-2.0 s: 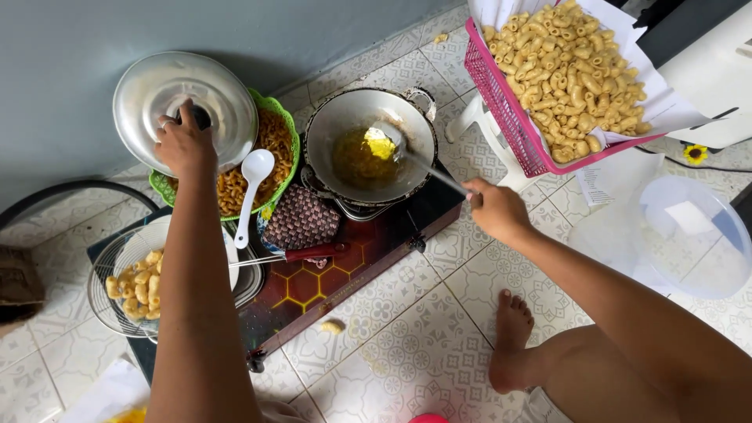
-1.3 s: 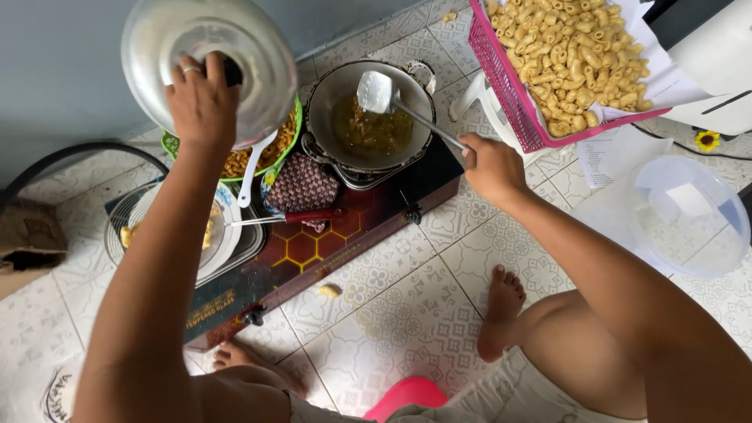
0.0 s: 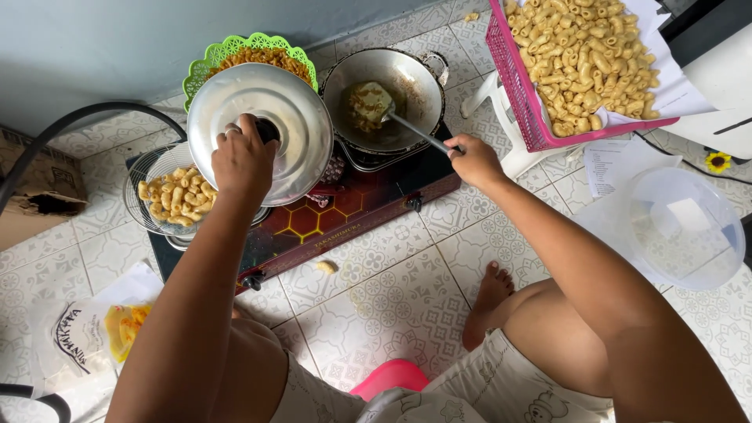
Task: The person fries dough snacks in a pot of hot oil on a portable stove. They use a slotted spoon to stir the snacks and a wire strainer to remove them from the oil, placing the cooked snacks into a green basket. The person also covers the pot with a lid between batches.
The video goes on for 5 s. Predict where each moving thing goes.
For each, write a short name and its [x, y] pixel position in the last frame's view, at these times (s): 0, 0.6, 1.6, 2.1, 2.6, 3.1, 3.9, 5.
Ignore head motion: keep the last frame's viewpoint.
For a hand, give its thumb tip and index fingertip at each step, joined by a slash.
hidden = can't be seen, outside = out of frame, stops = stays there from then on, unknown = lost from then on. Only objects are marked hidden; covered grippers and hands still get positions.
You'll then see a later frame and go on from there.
aluminium pot lid with black knob: [260, 133] [290, 131] [356, 91] [365, 98] [370, 98] stops
long-handled metal spatula: [409, 126] [419, 136] [462, 84] [474, 82] stops
left hand: [276, 146]/[249, 130] [304, 139]/[280, 124] [368, 91]/[352, 75] [377, 92]/[361, 78] [382, 93]/[367, 82] stops
right hand: [449, 156]/[443, 147] [451, 162]/[446, 156] [505, 140]/[494, 120] [509, 141]/[501, 119] stops

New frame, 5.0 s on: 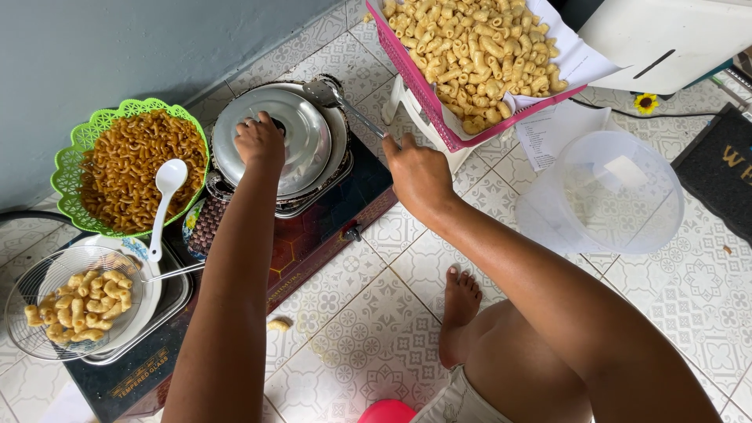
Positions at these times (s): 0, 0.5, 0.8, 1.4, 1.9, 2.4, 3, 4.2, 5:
long-handled metal spatula: [349, 109] [349, 108] [349, 109] [347, 113] [346, 113] [347, 114] [345, 117] [348, 120] [352, 126]
wire strainer with red handle: [74, 302] [74, 302] [74, 302] [74, 302] [74, 302] [76, 304] [55, 312] [205, 122] [214, 131]
left hand: [282, 132]/[262, 125] [282, 131]/[261, 124] [283, 131]/[262, 121] [276, 153]/[257, 139] [232, 246]/[215, 245] [243, 237]/[238, 254] [238, 253]/[227, 261] [211, 267]/[214, 268] [200, 276]/[200, 286]
right hand: [401, 165]/[388, 140] [401, 164]/[388, 139] [402, 163]/[389, 140] [400, 164]/[385, 141] [403, 182]/[392, 143] [409, 167]/[391, 139] [405, 164]/[392, 148] [408, 173]/[392, 149] [415, 170]/[398, 154]

